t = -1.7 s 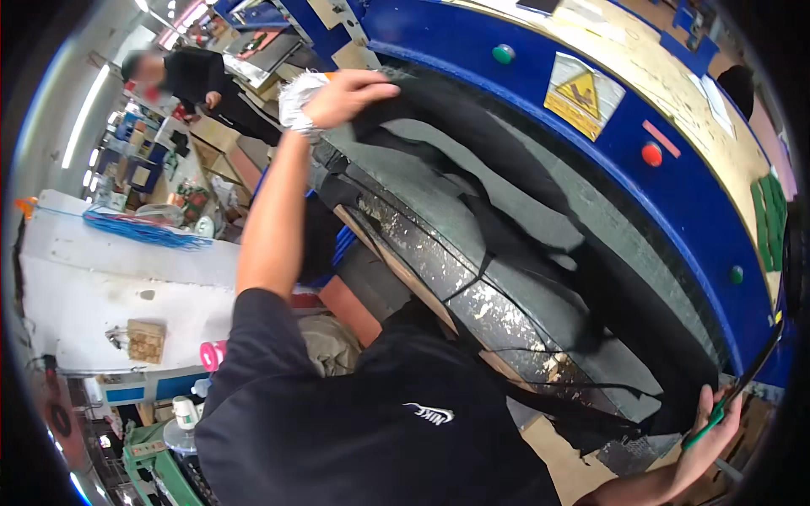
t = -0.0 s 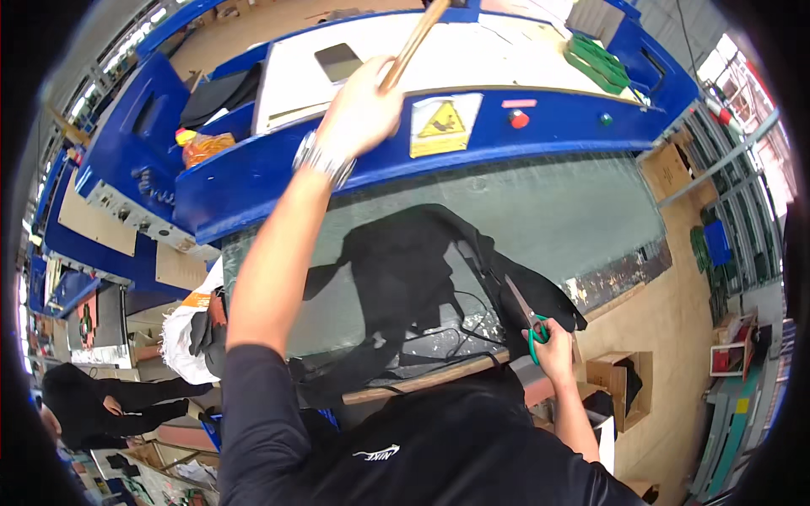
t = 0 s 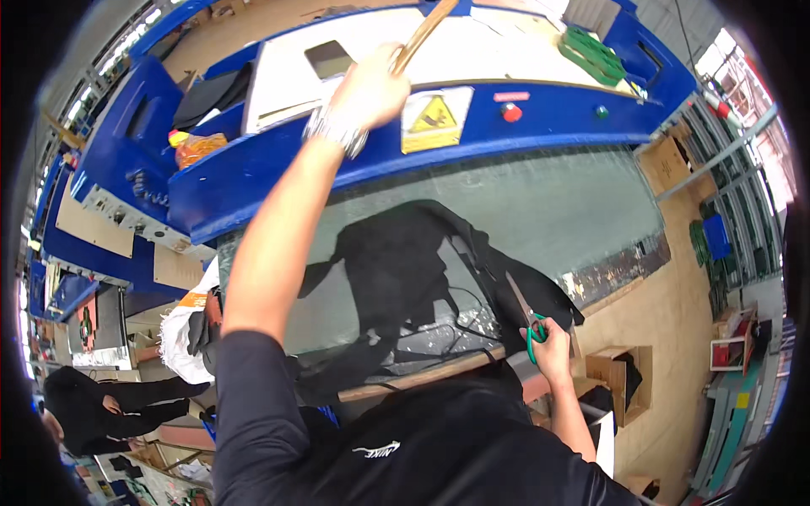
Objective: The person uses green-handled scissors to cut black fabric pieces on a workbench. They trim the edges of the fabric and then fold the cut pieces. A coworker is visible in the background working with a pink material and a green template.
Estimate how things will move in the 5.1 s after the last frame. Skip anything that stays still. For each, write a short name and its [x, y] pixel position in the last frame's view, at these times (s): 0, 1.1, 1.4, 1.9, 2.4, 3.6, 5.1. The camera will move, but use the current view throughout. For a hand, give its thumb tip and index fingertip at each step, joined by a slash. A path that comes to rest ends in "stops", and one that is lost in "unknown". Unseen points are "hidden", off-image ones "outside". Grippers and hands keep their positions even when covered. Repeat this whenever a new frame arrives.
green-handled scissors: [530, 319] [592, 322] [589, 337] [624, 318] [558, 321] [594, 301] [575, 269]
large black fabric piece: [399, 262] [434, 270] [406, 254] [444, 267] [434, 267] [456, 253] [454, 262]
small black fabric scrap: hidden hidden hidden [564, 303] [552, 283] [568, 268] hidden
left hand: [405, 82]/[404, 56] [447, 214]/[437, 205] [523, 279]/[524, 259] [545, 207]/[536, 204] [531, 189]/[517, 189] [540, 163]/[524, 166] [552, 142]/[543, 146]
right hand: [526, 332]/[542, 335] [583, 328]/[591, 329] [568, 339]/[575, 339] [606, 320]/[606, 327] [569, 312]/[543, 338] [588, 304]/[594, 304] [578, 291]/[588, 276]

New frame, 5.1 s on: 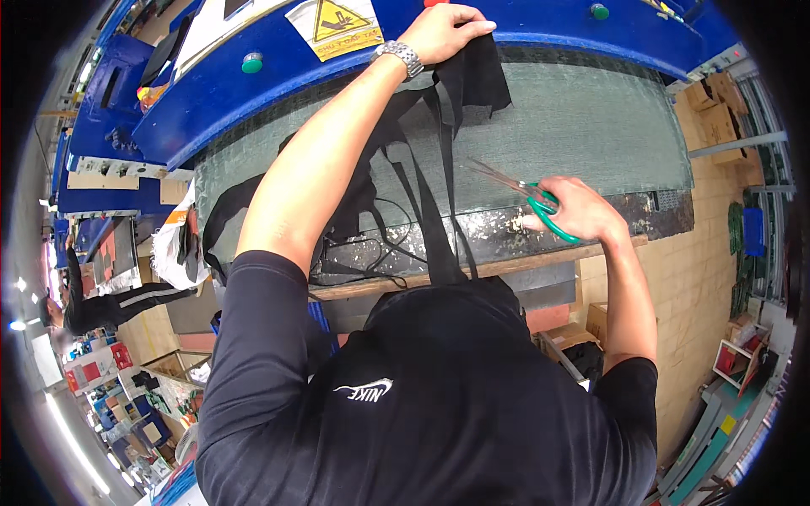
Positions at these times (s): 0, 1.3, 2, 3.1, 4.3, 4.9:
green-handled scissors: [529, 194] [481, 185] [451, 164] [468, 170] [493, 102] [522, 241]
large black fabric piece: [361, 171] [341, 167] [377, 163] [380, 186] [381, 176] [426, 153]
bunch of thin black fabric strips: hidden [436, 242] [434, 239] [423, 252] [349, 284] [372, 281]
left hand: [493, 28]/[486, 35] [467, 127]/[455, 123] [424, 228]/[416, 236] [430, 277]/[423, 283] [397, 304]/[385, 318] [383, 324]/[375, 340]
right hand: [526, 223]/[552, 207] [477, 204]/[511, 192] [452, 174]/[481, 177] [477, 186]/[500, 170] [505, 116]/[501, 97] [510, 246]/[524, 242]

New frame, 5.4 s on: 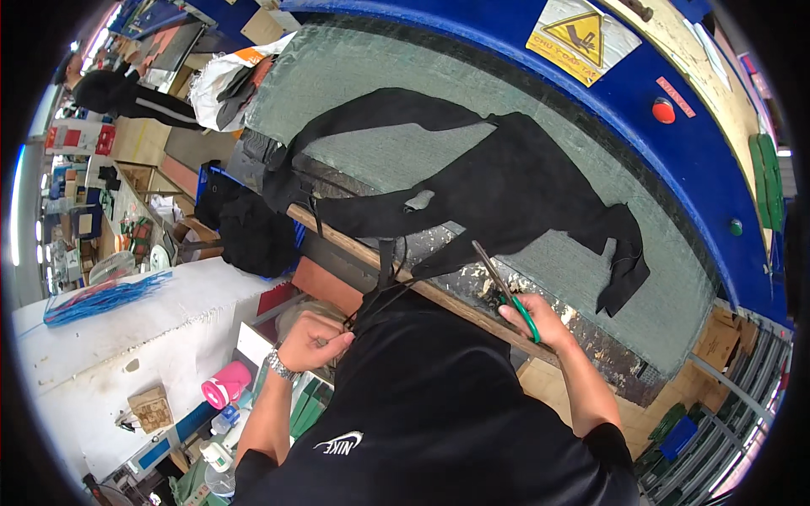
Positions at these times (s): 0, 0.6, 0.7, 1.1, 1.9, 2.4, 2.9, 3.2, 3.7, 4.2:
green-handled scissors: [511, 299] [493, 269] [491, 271] [483, 281] [477, 262] [461, 268] [446, 262] [449, 252] [444, 228] [478, 198]
large black fabric piece: [519, 177] [520, 181] [516, 181] [515, 187] [512, 191] [496, 184] stops
bunch of thin black fabric strips: [386, 288] [381, 292] [377, 291] [360, 291] [347, 290] [282, 324] [236, 330] [271, 277] hidden hidden
long black fabric offcut: hidden hidden hidden hidden hidden [295, 167] [295, 167] [295, 167] [286, 172] [308, 155]
left hand: [349, 337]/[330, 352] [342, 351]/[320, 368] [340, 353]/[320, 371] [298, 354]/[289, 380] [279, 348]/[275, 377] [180, 379]/[196, 401] [106, 405]/[136, 414] [208, 276]/[220, 290] [366, 229]/[353, 218] [329, 184]/[319, 160]
right hand: [502, 309]/[516, 321] [507, 267]/[493, 301] [497, 270]/[497, 300] [493, 288]/[483, 310] [486, 269]/[482, 295] [459, 276]/[472, 296] [434, 266]/[450, 290] [438, 258]/[446, 283] [429, 225]/[442, 261] [478, 175]/[453, 220]

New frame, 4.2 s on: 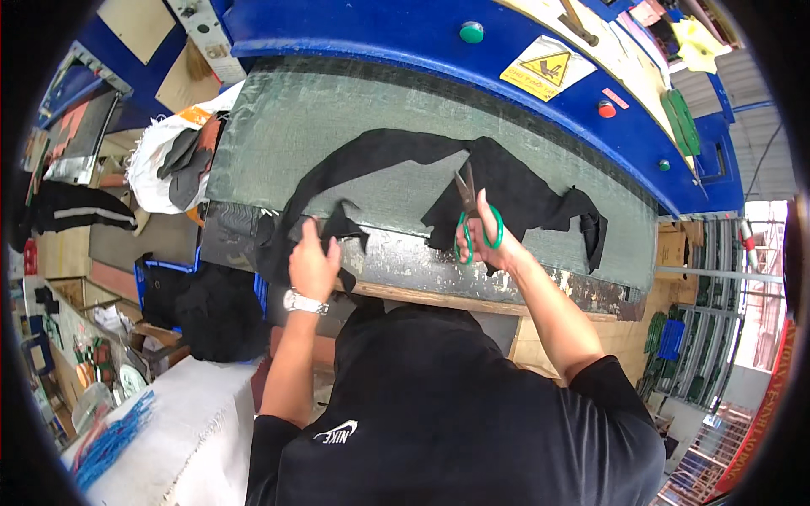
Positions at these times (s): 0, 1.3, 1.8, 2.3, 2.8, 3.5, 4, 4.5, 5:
green-handled scissors: [473, 213] [617, 63] [631, 75] [631, 75] hidden hidden hidden hidden hidden
long black fabric offcut: [304, 215] [171, 358] hidden [177, 416] [117, 370] [121, 296] [111, 312] [114, 282] [119, 284]
left hand: [333, 239]/[315, 218] [133, 392]/[117, 382] unknown
right hand: [481, 193]/[465, 237] [624, 57]/[639, 62] [311, 365]/[241, 319] [196, 378]/[188, 370] [114, 298]/[116, 305] [78, 289]/[74, 273] [122, 299]/[110, 292] [139, 275]/[150, 297] [145, 313]/[106, 292]

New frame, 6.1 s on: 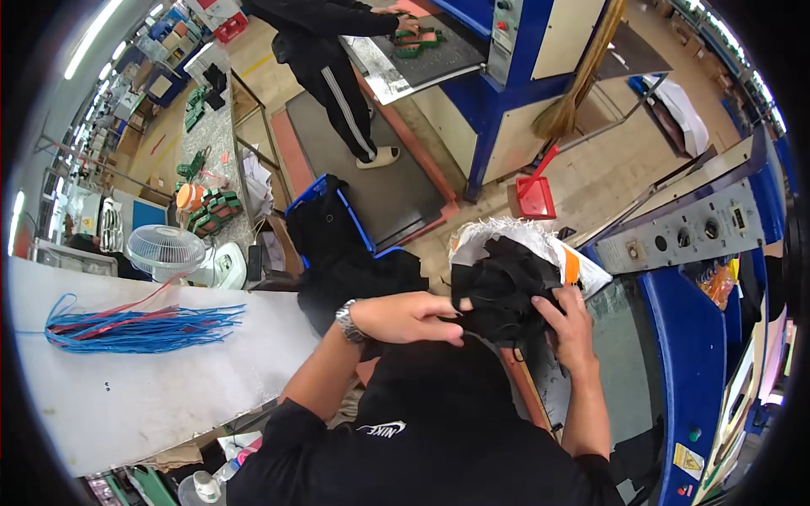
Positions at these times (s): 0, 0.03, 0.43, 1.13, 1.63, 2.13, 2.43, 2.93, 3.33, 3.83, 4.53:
long black fabric offcut: [504, 293] [504, 297] [524, 300] [530, 285] [553, 299] hidden hidden hidden hidden hidden hidden
white woven sack with orange stripe: [525, 253] [525, 253] [525, 253] [546, 261] [475, 135] stops
left hand: [454, 339]/[467, 330] [450, 336]/[461, 329] [364, 282]/[387, 257] [507, 260]/[515, 251] [473, 226]/[490, 214] [345, 99]/[355, 99] [339, 48]/[348, 44] [298, 200]/[299, 204] [305, 157]/[308, 159] [312, 150]/[315, 148] [355, 88]/[362, 71]
right hand: [551, 329]/[537, 304] [549, 328]/[534, 304] [571, 334]/[564, 312] [542, 265]/[540, 258] [585, 301]/[590, 279] [562, 141]/[571, 145] [421, 20]/[426, 22] [391, 81]/[396, 86] [379, 121]/[388, 127] [396, 116]/[409, 120] [396, 131]/[408, 133]

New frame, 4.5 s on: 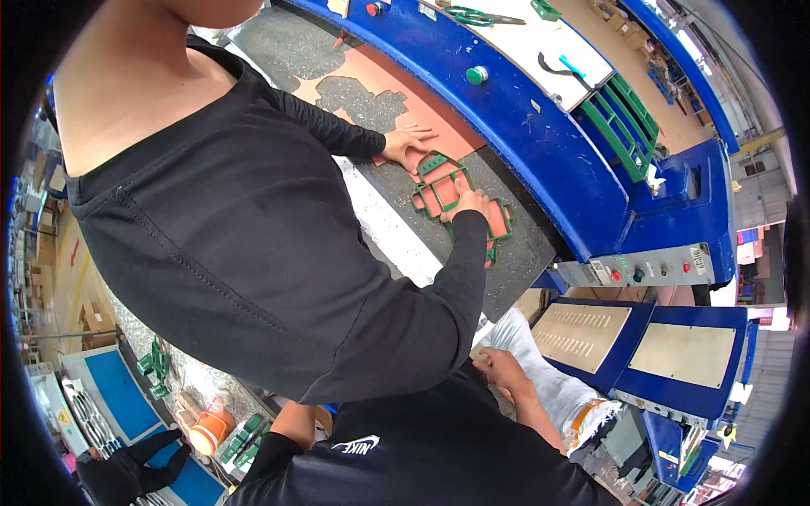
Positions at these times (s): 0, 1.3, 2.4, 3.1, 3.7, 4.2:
left hand: [398, 299]/[395, 261] [465, 236]/[487, 206] [459, 225]/[488, 206] [434, 230]/[438, 231] [405, 290]/[406, 283] [350, 353]/[347, 345]
right hand: [477, 366]/[482, 355] [475, 278]/[500, 247] [477, 274]/[507, 241] [472, 273]/[505, 242] [480, 283]/[508, 253] [444, 361]/[449, 353]

